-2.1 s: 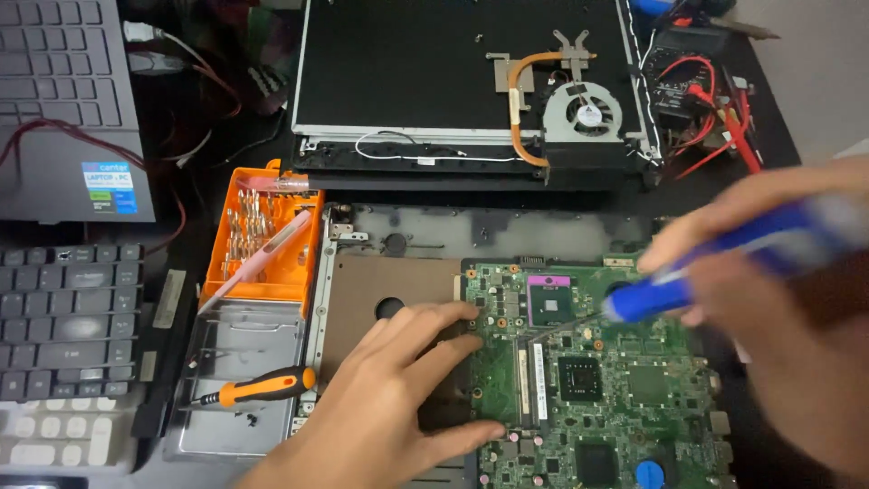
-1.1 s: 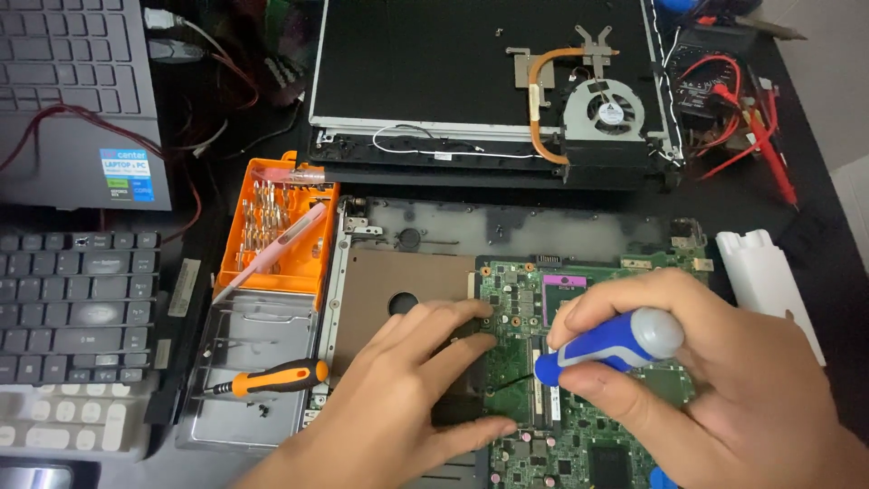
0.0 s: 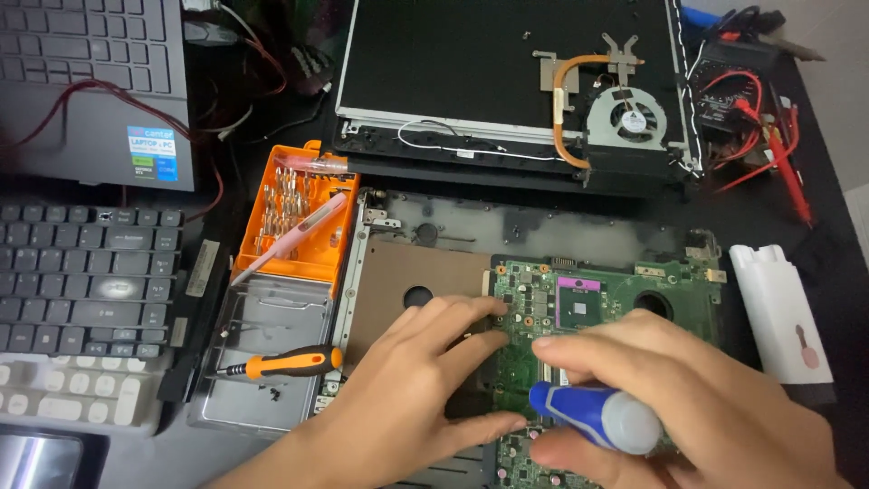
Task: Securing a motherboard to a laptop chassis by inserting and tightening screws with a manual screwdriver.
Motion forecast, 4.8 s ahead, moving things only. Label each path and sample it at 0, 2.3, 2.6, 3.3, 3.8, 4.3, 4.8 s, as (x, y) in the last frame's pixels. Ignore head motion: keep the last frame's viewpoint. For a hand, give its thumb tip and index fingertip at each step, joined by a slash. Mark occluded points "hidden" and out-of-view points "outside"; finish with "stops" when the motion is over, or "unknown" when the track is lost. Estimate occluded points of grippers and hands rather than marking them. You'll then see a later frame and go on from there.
blue and grey screwdriver: (577, 407) (567, 392) (567, 403) (554, 405) (574, 384) (568, 393) (571, 385)
right hand: (541, 451)/(529, 336) (594, 405)/(581, 335) (579, 437)/(552, 357) (585, 431)/(546, 388) (610, 385)/(568, 321) (583, 401)/(568, 346) (596, 381)/(571, 328)

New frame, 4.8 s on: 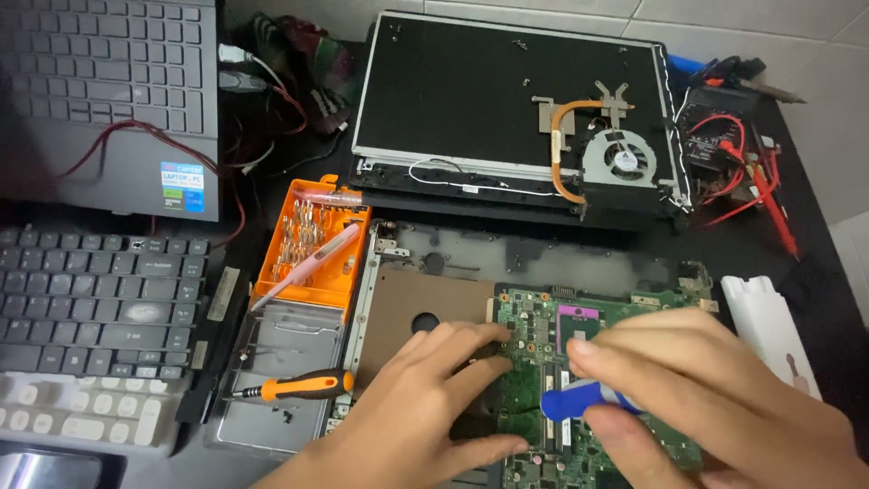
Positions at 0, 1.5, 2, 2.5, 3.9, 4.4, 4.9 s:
blue and grey screwdriver: (570, 399) (566, 417) (571, 392) (575, 387) (562, 407) (567, 396) (583, 398)
right hand: (593, 396)/(570, 347) (606, 437)/(554, 373) (603, 409)/(573, 333) (608, 399)/(570, 324) (596, 427)/(567, 359) (607, 428)/(584, 361) (604, 416)/(567, 371)

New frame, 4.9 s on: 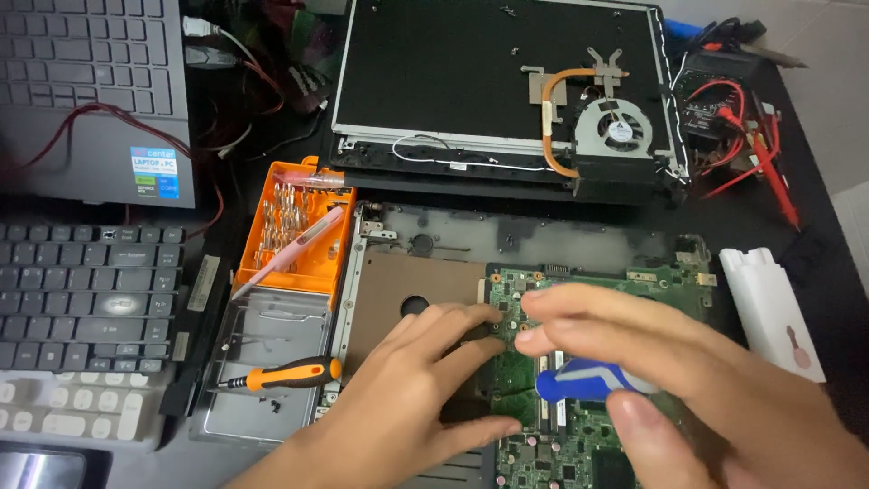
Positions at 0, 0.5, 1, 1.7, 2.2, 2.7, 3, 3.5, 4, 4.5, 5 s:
blue and grey screwdriver: (573, 382) (578, 379) (584, 398) (593, 424) (593, 380) (577, 400) (570, 407) (572, 379) (568, 373) stops
right hand: (595, 399)/(556, 354) (643, 380)/(549, 335) (627, 400)/(539, 366) (636, 422)/(548, 345) (597, 374)/(569, 320) (581, 449)/(538, 338) (576, 447)/(533, 337) (597, 433)/(570, 325) (595, 392)/(566, 320) (597, 428)/(572, 361) (587, 408)/(562, 349)

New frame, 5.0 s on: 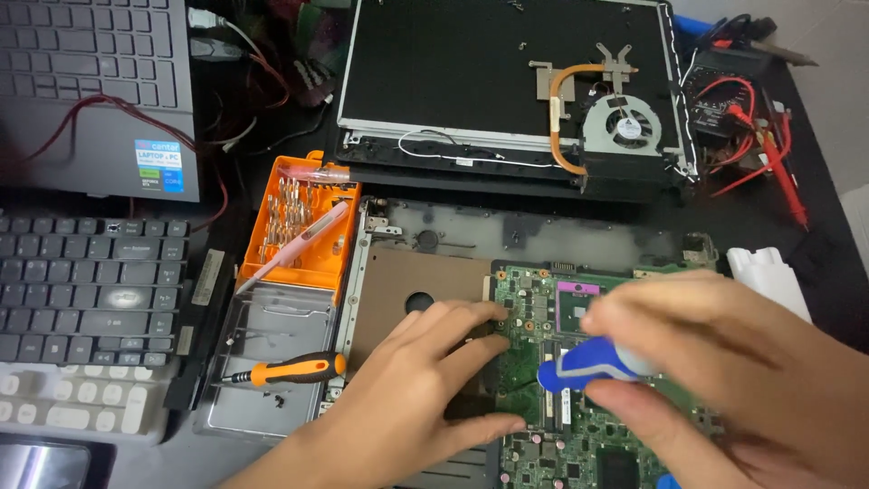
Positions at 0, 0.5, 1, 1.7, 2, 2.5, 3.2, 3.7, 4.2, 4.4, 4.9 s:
blue and grey screwdriver: (577, 367) (582, 368) (571, 383) (580, 381) (575, 392) (574, 377) (571, 386) (585, 390) (588, 393) (590, 394) (608, 379)
right hand: (593, 408)/(569, 348) (604, 396)/(566, 347) (595, 404)/(561, 318) (603, 399)/(566, 322) (589, 417)/(560, 344) (583, 389)/(564, 336) (580, 387)/(542, 347) (606, 373)/(549, 308) (603, 383)/(548, 312) (617, 384)/(554, 287) (596, 388)/(578, 259)

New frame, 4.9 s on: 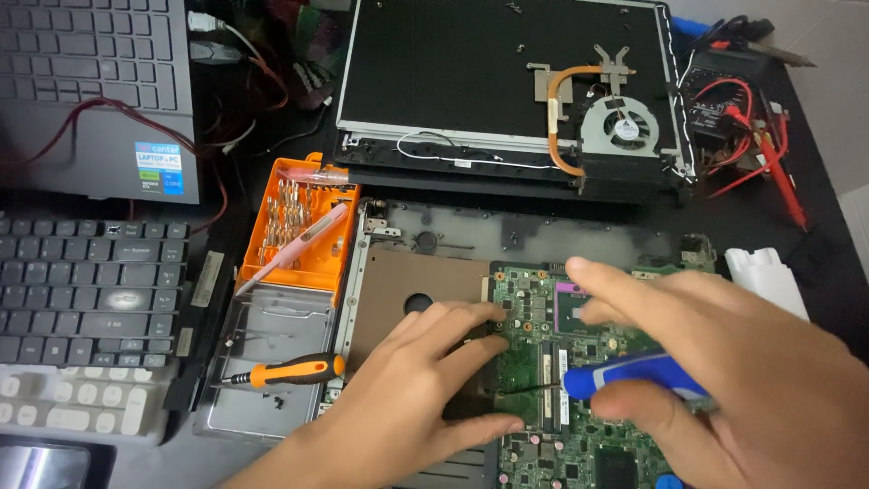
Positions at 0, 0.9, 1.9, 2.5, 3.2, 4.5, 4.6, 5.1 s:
blue and grey screwdriver: (604, 378) (605, 374) (614, 389) (622, 371) (655, 335) (583, 301) stops
left hand: (522, 426)/(504, 351) (523, 427)/(505, 348) (521, 426)/(505, 351) (522, 426)/(505, 351) (519, 427)/(507, 349) (502, 403)/(481, 284) stops
right hand: (593, 387)/(574, 259) (593, 391)/(558, 301) (629, 400)/(558, 280) (624, 378)/(576, 262) (655, 343)/(610, 246) (481, 345)/(488, 361) (480, 341)/(483, 360) (499, 340)/(497, 344)

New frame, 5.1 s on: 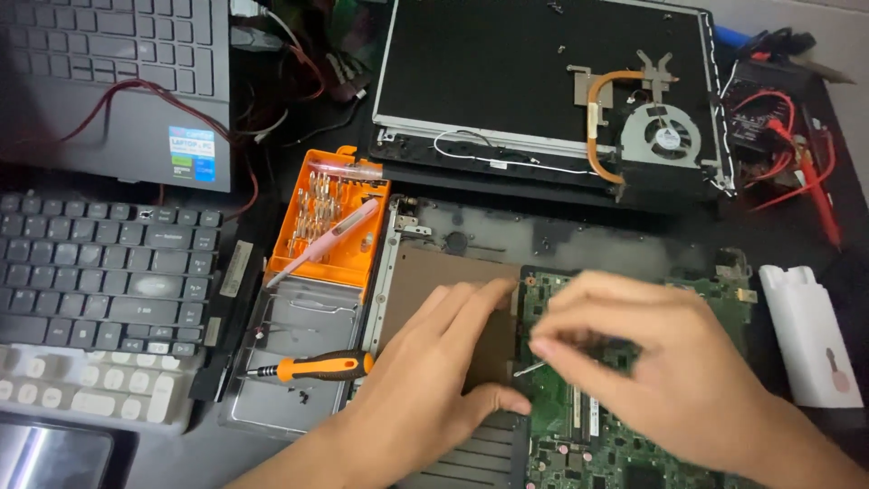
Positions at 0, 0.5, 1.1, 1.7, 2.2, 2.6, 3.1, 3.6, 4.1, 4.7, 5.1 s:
blue and grey screwdriver: (530, 368) (530, 368) (530, 368) (530, 368) (530, 368) (530, 368) (530, 368) (530, 368) (530, 368) (530, 368) (647, 302)
left hand: (531, 408)/(512, 290) (520, 384)/(518, 295) (545, 400)/(534, 374) (545, 388)/(542, 380) (489, 323)/(497, 327) (487, 321)/(493, 323) (504, 343)/(517, 335) (514, 356)/(521, 355) (525, 353)/(532, 345) (538, 368)/(533, 342) (537, 359)/(536, 339)
right hand: (536, 348)/(534, 351) (538, 403)/(532, 400) (547, 390)/(537, 397) (552, 384)/(540, 384) (511, 368)/(502, 363) (492, 375)/(481, 361) (531, 336)/(518, 320) (537, 335)/(530, 322) (583, 255)/(577, 248) (645, 342)/(623, 296) (648, 324)/(644, 313)

